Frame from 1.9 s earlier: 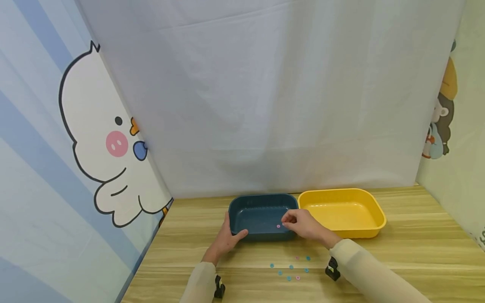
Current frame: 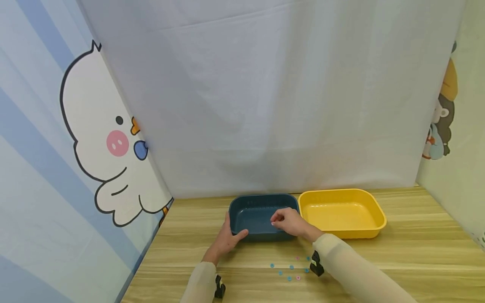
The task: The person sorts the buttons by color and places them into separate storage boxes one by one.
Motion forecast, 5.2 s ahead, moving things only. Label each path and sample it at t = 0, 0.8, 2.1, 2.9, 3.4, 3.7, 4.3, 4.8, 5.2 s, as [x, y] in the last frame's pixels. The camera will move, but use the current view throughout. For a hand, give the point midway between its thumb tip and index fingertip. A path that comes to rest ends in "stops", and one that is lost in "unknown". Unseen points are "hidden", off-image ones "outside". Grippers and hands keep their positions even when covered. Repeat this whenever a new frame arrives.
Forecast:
small pink button: [272, 223] [270, 223] hidden [266, 231] stops
right hand: [267, 218] [266, 218] [270, 216] [288, 247] [290, 267] stops

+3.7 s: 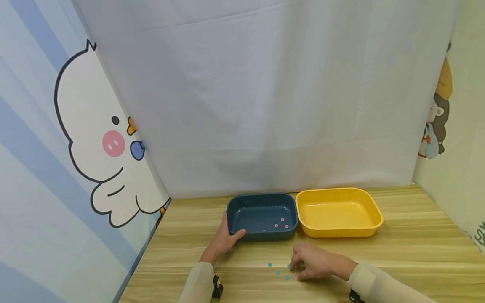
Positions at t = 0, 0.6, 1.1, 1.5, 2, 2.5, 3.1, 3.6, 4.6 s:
small pink button: [296, 278] [296, 278] [294, 277] [294, 276] [295, 274] [295, 261] [295, 246] [292, 238] [286, 215]
right hand: [287, 268] [286, 269] [287, 270] [288, 269] [291, 266] [290, 255] [289, 241] [287, 234] [281, 212]

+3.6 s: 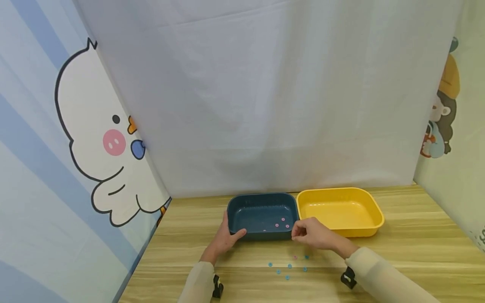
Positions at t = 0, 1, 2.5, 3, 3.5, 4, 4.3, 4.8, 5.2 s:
small pink button: [293, 238] [287, 215] [286, 206] [286, 205] [291, 209] [288, 215] stops
right hand: [288, 234] [282, 212] [281, 203] [282, 201] [282, 200] [282, 200] [282, 203] [283, 220] [286, 237]

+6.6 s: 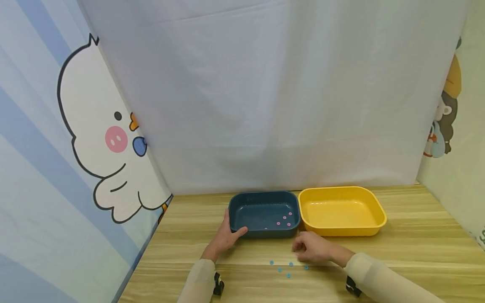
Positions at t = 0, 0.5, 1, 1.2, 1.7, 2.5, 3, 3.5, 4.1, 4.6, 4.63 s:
small pink button: [296, 255] [296, 255] [296, 255] [296, 255] [295, 255] [295, 253] [295, 247] [293, 241] [289, 228] [286, 221] [286, 221]
right hand: [289, 248] [288, 249] [288, 249] [288, 249] [289, 249] [290, 247] [288, 242] [288, 236] [284, 224] [280, 218] [280, 218]

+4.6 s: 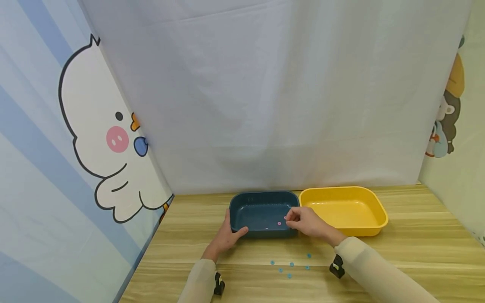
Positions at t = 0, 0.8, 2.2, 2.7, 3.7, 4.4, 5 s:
small pink button: [286, 221] [279, 221] [272, 220] [270, 220] [268, 221] [267, 222] hidden
right hand: [281, 218] [274, 218] [267, 216] [265, 216] stops

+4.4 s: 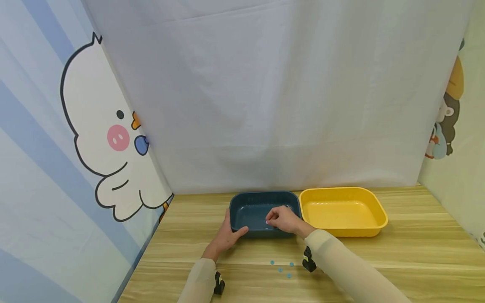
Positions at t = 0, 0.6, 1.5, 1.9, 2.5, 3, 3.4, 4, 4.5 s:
right hand: [262, 218] [263, 217] [273, 217] [292, 211] [330, 206] [353, 204] [358, 203] stops

